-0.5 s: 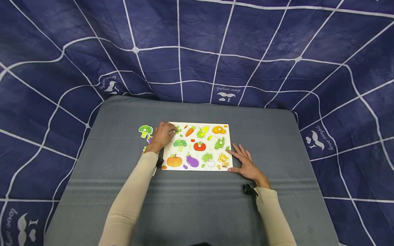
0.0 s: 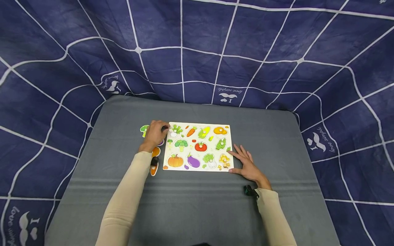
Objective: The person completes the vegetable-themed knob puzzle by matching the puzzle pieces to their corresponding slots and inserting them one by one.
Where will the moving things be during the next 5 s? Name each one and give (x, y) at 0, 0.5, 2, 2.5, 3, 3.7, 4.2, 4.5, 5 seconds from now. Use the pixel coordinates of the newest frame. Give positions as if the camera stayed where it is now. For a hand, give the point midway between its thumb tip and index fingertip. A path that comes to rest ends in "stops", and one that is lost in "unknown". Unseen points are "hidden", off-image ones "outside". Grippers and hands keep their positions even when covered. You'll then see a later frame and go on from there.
green broccoli puzzle piece: (145, 130) (145, 130) (147, 131) (148, 130) (151, 129) (158, 130) (164, 133) (169, 136) (173, 139)
left hand: (165, 128) (149, 129) (141, 131) (142, 131) (146, 129) (153, 131) (161, 134) (167, 136) (172, 140)

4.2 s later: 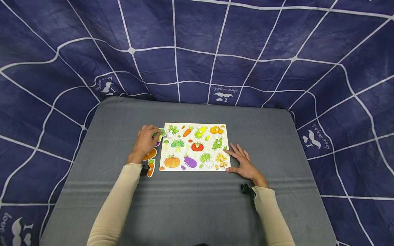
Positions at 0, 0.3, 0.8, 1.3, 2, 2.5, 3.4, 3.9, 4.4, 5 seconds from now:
green broccoli puzzle piece: (159, 134) (165, 137) (169, 140) (174, 142) (178, 144) stops
left hand: (157, 134) (162, 137) (168, 140) (172, 144) (176, 146) (177, 147) (170, 144) (160, 142) (151, 142) (148, 143)

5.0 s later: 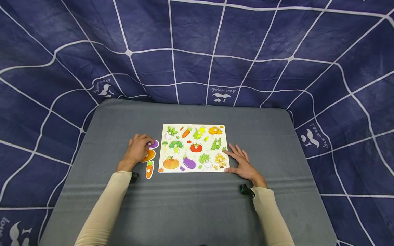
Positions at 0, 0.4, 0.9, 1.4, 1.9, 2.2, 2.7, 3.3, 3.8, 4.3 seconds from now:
purple eggplant puzzle piece: (152, 143) (152, 144) (152, 143) (155, 142) (159, 142) (163, 143) (172, 147) (182, 154) (187, 161) (189, 163)
left hand: (147, 145) (146, 144) (147, 144) (150, 143) (154, 143) (159, 144) (168, 148) (179, 155) (184, 161) (187, 164)

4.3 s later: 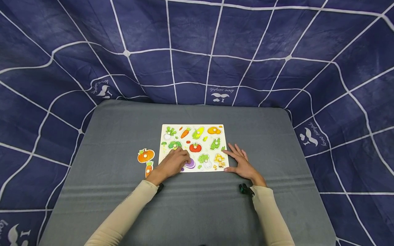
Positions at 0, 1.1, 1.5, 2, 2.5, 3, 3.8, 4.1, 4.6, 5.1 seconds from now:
left hand: (186, 164) (186, 166) (187, 165) (184, 161) (162, 151) (148, 150) (141, 156) (142, 156) (142, 157) (142, 153)

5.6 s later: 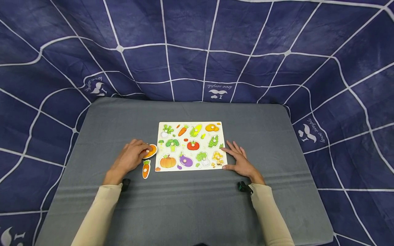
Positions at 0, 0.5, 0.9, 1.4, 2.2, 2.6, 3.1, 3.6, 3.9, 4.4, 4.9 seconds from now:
orange pumpkin puzzle piece: (149, 151) (157, 154) (164, 157) (168, 161) stops
left hand: (145, 152) (154, 155) (161, 159) (166, 164) (166, 164) (166, 164) (166, 164) (153, 164) (146, 167) (140, 172) (140, 174)

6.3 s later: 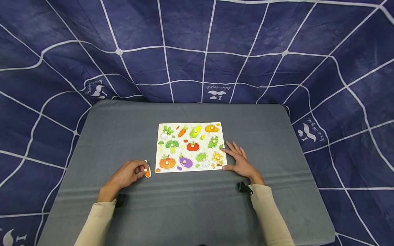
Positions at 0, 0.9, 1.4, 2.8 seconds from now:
orange carrot puzzle piece: (147, 169) (149, 160) (158, 151) (183, 131)
left hand: (142, 174) (146, 164) (156, 154) (179, 133)

